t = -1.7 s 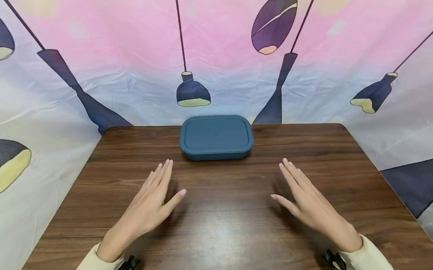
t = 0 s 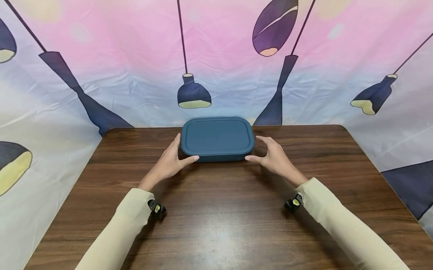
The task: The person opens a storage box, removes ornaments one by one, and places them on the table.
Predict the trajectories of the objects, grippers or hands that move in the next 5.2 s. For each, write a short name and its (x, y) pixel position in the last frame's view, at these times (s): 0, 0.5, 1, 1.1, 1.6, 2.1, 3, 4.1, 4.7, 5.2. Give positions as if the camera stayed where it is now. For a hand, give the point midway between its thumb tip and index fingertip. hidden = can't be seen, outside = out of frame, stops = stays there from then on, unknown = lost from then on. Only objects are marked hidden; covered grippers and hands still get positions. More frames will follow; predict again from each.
blue storage box lid: (218, 136) (218, 136) (218, 136) (218, 136) (218, 136) (218, 136) (219, 141) (222, 164) (224, 176) (224, 182)
right hand: (246, 147) (243, 142) (242, 143) (242, 143) (242, 143) (242, 142) (246, 150) (254, 175) (257, 186) (259, 193)

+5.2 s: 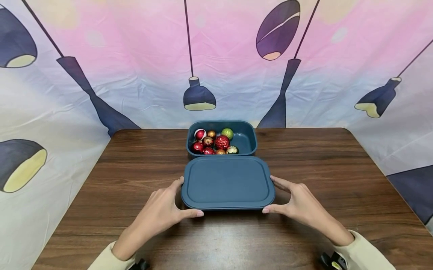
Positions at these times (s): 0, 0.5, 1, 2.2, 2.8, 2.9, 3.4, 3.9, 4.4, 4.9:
blue storage box lid: (228, 181) (227, 186) (227, 188) stops
left hand: (187, 193) (189, 197) (190, 199) (190, 204) (185, 175) (182, 168) (178, 148) (182, 141) stops
right hand: (262, 193) (258, 196) (256, 196) (256, 199) (263, 185) (262, 182) (260, 166) (256, 154) (250, 148) (244, 143)

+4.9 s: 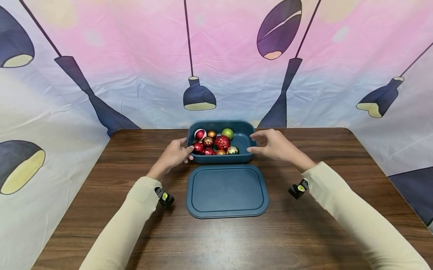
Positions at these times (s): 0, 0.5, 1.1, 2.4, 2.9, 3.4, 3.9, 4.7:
shiny gold ball ornament: (232, 151) (232, 151) (232, 151) (232, 150) (237, 145) (249, 136) (264, 136) (278, 145)
right hand: (245, 143) (240, 143) (231, 144) (227, 150) (231, 143) (243, 135) (261, 134) (275, 144)

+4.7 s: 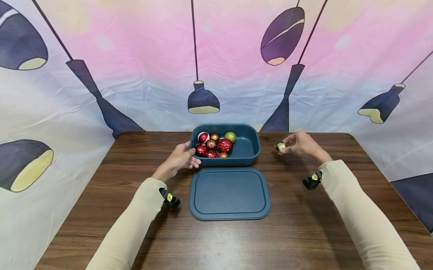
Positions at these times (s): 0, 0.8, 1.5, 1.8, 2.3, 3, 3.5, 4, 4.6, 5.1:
shiny gold ball ornament: (281, 149) (282, 154) (274, 156) stops
right hand: (277, 147) (278, 152) (275, 142) (265, 138) (248, 139) (231, 145) (224, 145) stops

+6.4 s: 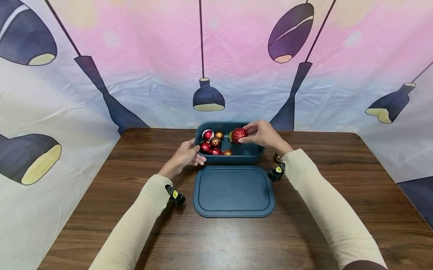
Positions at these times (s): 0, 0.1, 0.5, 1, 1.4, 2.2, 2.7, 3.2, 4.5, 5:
large red textured ball ornament: (239, 136) (242, 135) (254, 134) (270, 133) (284, 134) (299, 145) (300, 153) stops
right hand: (236, 135) (238, 135) (250, 133) (267, 132) (280, 134) (296, 144) (297, 151) (298, 153) (277, 136) (259, 136)

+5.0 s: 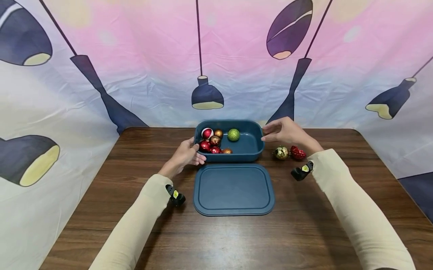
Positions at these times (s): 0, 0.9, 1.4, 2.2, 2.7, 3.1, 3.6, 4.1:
green glitter ball ornament: (233, 135) (233, 135) (233, 135) (233, 134) (233, 134) (234, 133) (239, 131) (243, 128)
right hand: (258, 134) (236, 138) (232, 135) (230, 133) (229, 134) (230, 133) (236, 130) (240, 127)

